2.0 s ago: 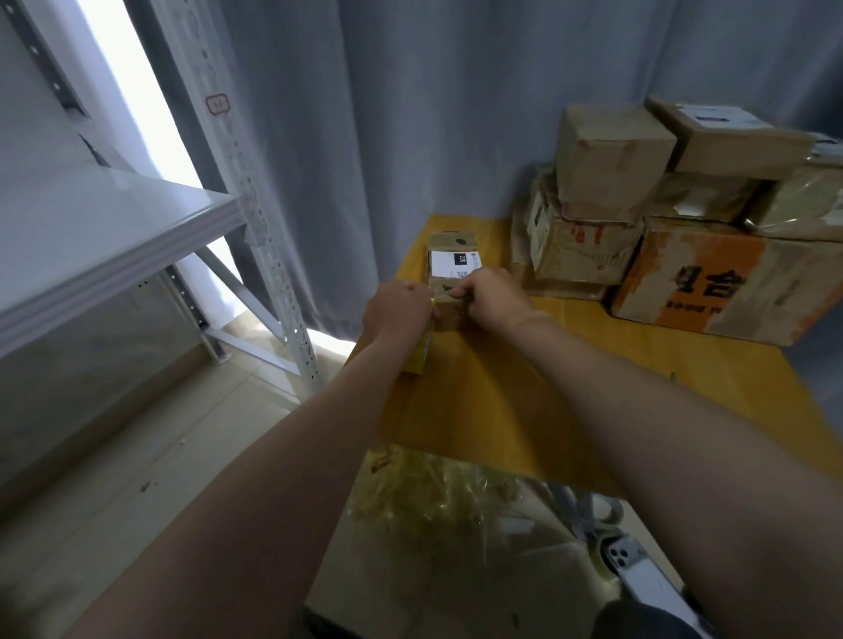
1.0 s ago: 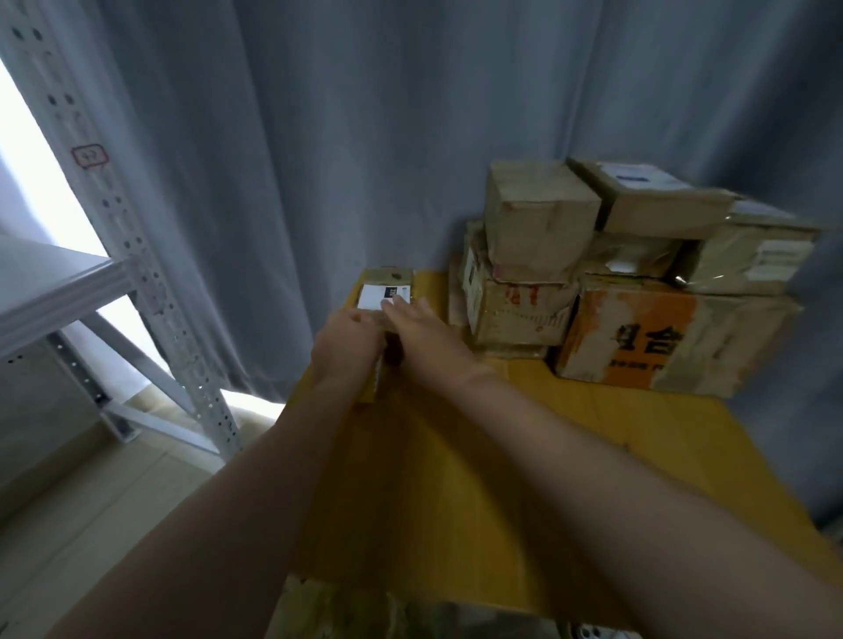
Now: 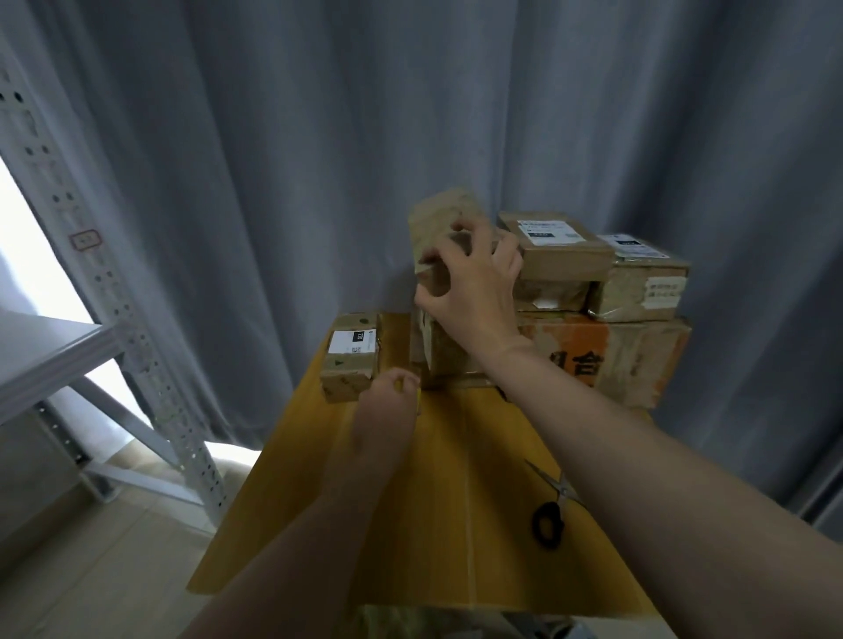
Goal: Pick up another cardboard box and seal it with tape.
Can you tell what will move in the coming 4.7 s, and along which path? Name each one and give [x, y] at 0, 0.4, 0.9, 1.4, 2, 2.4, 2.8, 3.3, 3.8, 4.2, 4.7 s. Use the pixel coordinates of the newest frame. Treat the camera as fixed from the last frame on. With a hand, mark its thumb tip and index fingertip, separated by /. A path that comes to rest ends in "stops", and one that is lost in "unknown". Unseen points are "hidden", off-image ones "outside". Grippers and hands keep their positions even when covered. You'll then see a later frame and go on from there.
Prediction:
yellow tape roll: [412, 411] [379, 450] [262, 506] [329, 596] outside outside outside [454, 618] [457, 603] stops
oblong cardboard box with barcode sticker: [449, 240] [483, 325] [420, 458] [408, 482] stops
left hand: [407, 373]/[418, 375] [374, 400]/[384, 405] [285, 422]/[306, 442] [361, 492]/[381, 504] outside/[456, 487] [526, 630]/[521, 606] [479, 572]/[487, 575] [481, 541]/[476, 570] [484, 528]/[477, 558] stops
right hand: [420, 286]/[431, 264] [557, 318]/[547, 316] [495, 459]/[454, 504] [547, 459]/[539, 451] [497, 538]/[493, 546] [483, 479]/[488, 485] [483, 404]/[483, 408] [475, 388]/[478, 395] [474, 401]/[479, 407] [475, 426]/[486, 447] [455, 436]/[448, 443]

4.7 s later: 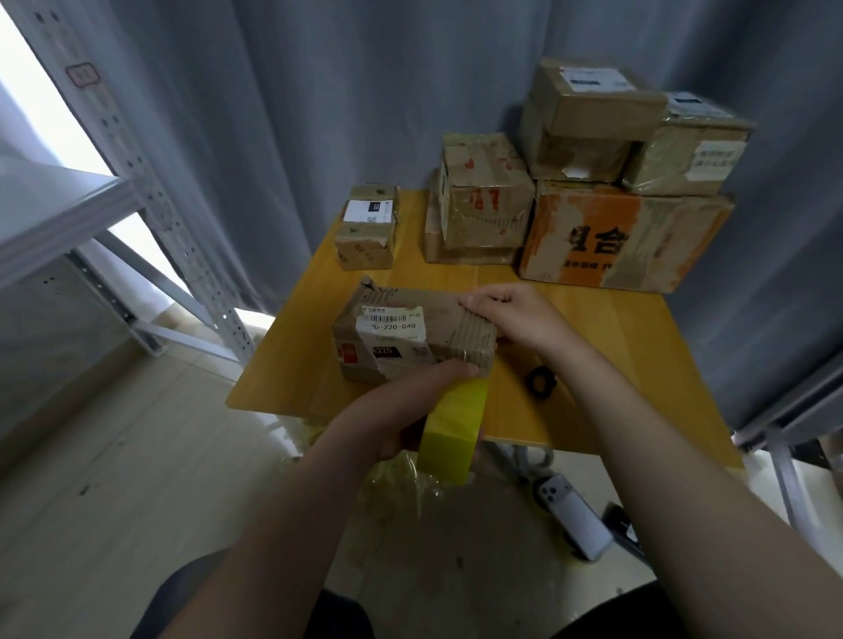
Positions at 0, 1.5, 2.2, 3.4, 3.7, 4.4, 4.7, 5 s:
yellow tape roll: [453, 428] [496, 399] [477, 462] [466, 493] [453, 452] [450, 420] stops
oblong cardboard box with barcode sticker: [415, 335] [410, 335] [412, 344] [386, 362] [383, 349] [383, 355] [378, 354] [386, 349]
left hand: [479, 373]/[477, 395] [460, 322]/[460, 300] [439, 376]/[436, 302] [414, 359]/[389, 349] [407, 330]/[385, 324] [432, 348]/[457, 322] [426, 366]/[455, 330] [425, 373]/[421, 304]
right hand: [462, 297]/[456, 305] [501, 377]/[491, 391] [475, 418]/[456, 452] [465, 451]/[446, 486] [441, 432]/[427, 442] [439, 375]/[423, 392] [444, 375]/[426, 398] [443, 384]/[428, 409]

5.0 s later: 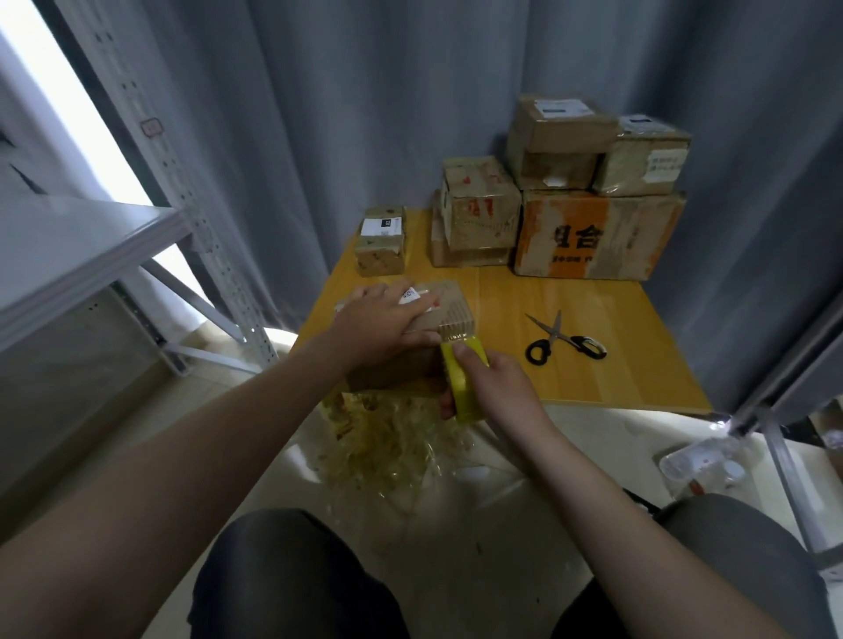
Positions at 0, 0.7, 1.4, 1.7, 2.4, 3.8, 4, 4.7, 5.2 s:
yellow tape roll: [465, 378] [455, 285] [478, 403] [475, 401] [474, 400] [475, 305] [472, 296] [495, 320] [496, 395]
oblong cardboard box with barcode sticker: [406, 333] [412, 345] [413, 343] [413, 343] [408, 345] [429, 359] [426, 356] [433, 342] [437, 340]
left hand: [441, 338]/[434, 291] [451, 363]/[439, 306] [448, 352]/[425, 289] [446, 352]/[426, 284] [442, 353]/[436, 300] [449, 306]/[433, 321] [452, 325]/[450, 300] [456, 353]/[444, 278] [455, 354]/[444, 277]
right hand: [457, 341]/[446, 364] [459, 268]/[449, 283] [468, 358]/[463, 387] [467, 371]/[487, 379] [409, 291]/[423, 281] [482, 314]/[475, 306] [476, 302]/[468, 306] [501, 285]/[499, 325] [495, 368]/[486, 389]

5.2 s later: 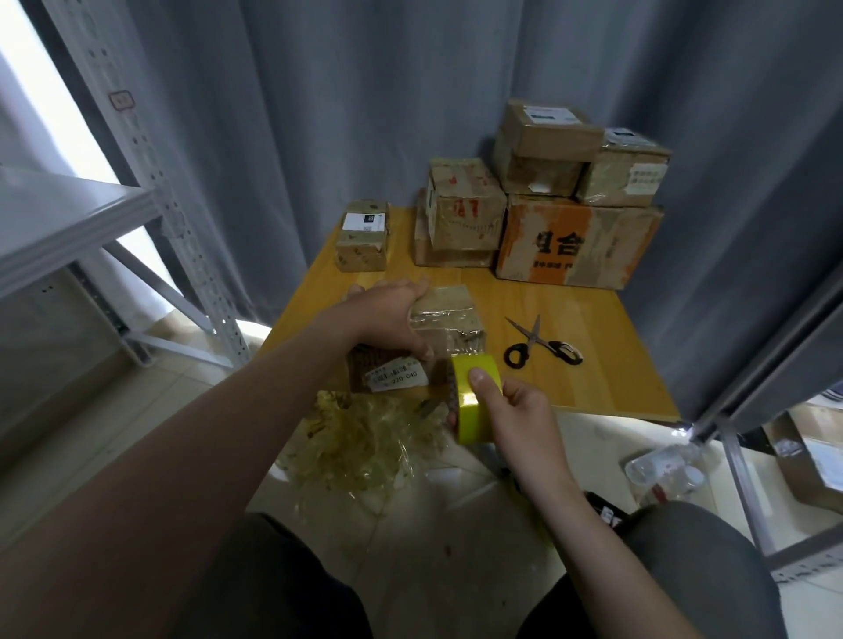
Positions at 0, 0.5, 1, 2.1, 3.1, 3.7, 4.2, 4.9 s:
yellow tape roll: [474, 398] [472, 404] [472, 404] [471, 321] [470, 360] [472, 389] stops
oblong cardboard box with barcode sticker: [416, 340] [412, 340] [413, 343] [405, 332] [404, 316] stops
left hand: [434, 355]/[427, 276] [430, 344]/[427, 275] [433, 355]/[420, 300] [424, 312]/[407, 313] [441, 326]/[415, 283] [443, 326]/[415, 275] [436, 331]/[427, 300] [440, 329]/[422, 293]
right hand: [475, 370]/[464, 391] [419, 334]/[437, 302] [410, 273]/[423, 292] [461, 336]/[456, 334] [475, 322]/[464, 352] [441, 310]/[450, 273] [402, 264]/[418, 270] [431, 347]/[468, 292]

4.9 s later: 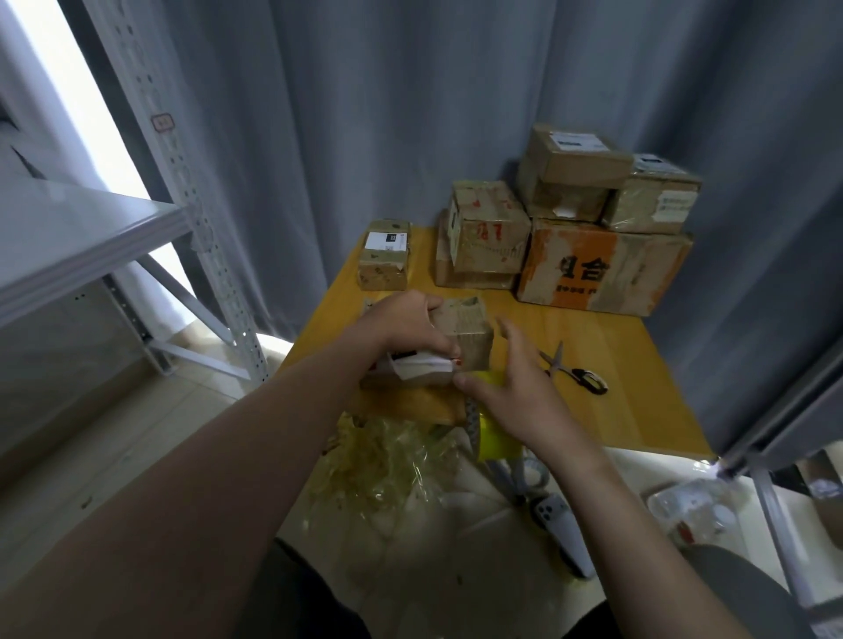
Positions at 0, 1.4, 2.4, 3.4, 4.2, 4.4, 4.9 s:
yellow tape roll: [493, 416] [469, 299] [481, 427] [481, 427] [477, 417] [515, 392] [494, 321]
oblong cardboard box with barcode sticker: [425, 343] [417, 348] [415, 349] [413, 348] [423, 353] [428, 361] [430, 358]
left hand: [461, 353]/[444, 315] [454, 361]/[440, 306] [456, 364]/[436, 294] [452, 358]/[439, 301] [464, 361]/[439, 322] [478, 342]/[452, 334] [455, 308]/[437, 312]
right hand: [454, 373]/[492, 317] [458, 240]/[459, 292] [467, 375]/[508, 327] [424, 294]/[439, 296] [469, 411]/[484, 429] [517, 387]/[512, 405] [493, 321]/[484, 325]

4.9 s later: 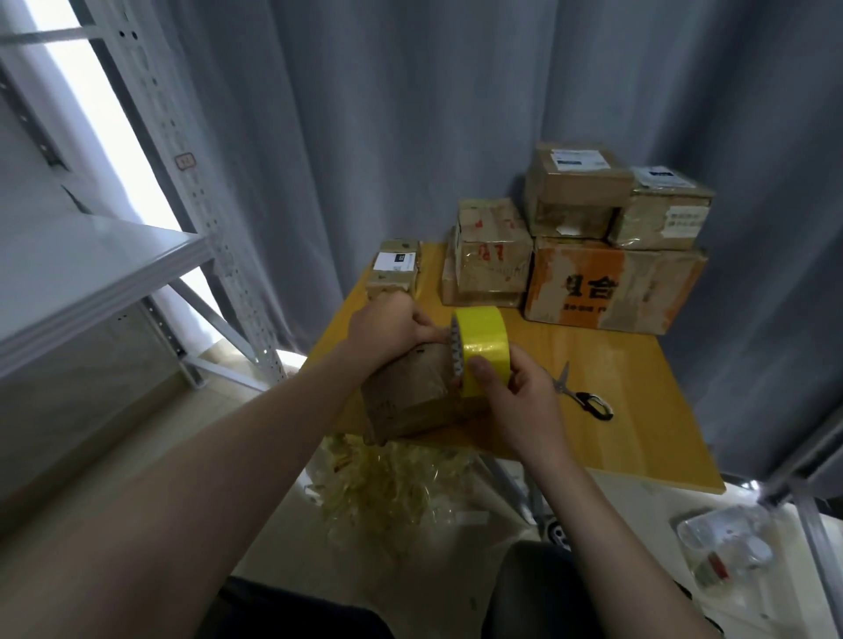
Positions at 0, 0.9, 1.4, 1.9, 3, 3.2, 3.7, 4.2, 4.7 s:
yellow tape roll: [481, 350] [472, 416] [479, 413] [487, 346] [492, 467] [493, 470] [493, 470] [497, 454] [506, 367]
oblong cardboard box with barcode sticker: [427, 382] [417, 349] [419, 352] [435, 385] [439, 385] [435, 385] [432, 384] [439, 381] [427, 381]
left hand: [451, 332]/[435, 336] [420, 380]/[410, 332] [401, 355]/[389, 322] [430, 343]/[427, 324] [468, 413]/[458, 324] [467, 399]/[454, 324] [470, 410]/[457, 325] [471, 404]/[457, 337] [462, 353]/[434, 361]
right hand: [474, 353]/[469, 355] [468, 403]/[466, 428] [479, 399]/[472, 423] [492, 327]/[476, 353] [486, 442]/[509, 435] [457, 395]/[470, 358] [442, 334]/[463, 320] [461, 419]/[476, 366] [501, 364]/[499, 368]

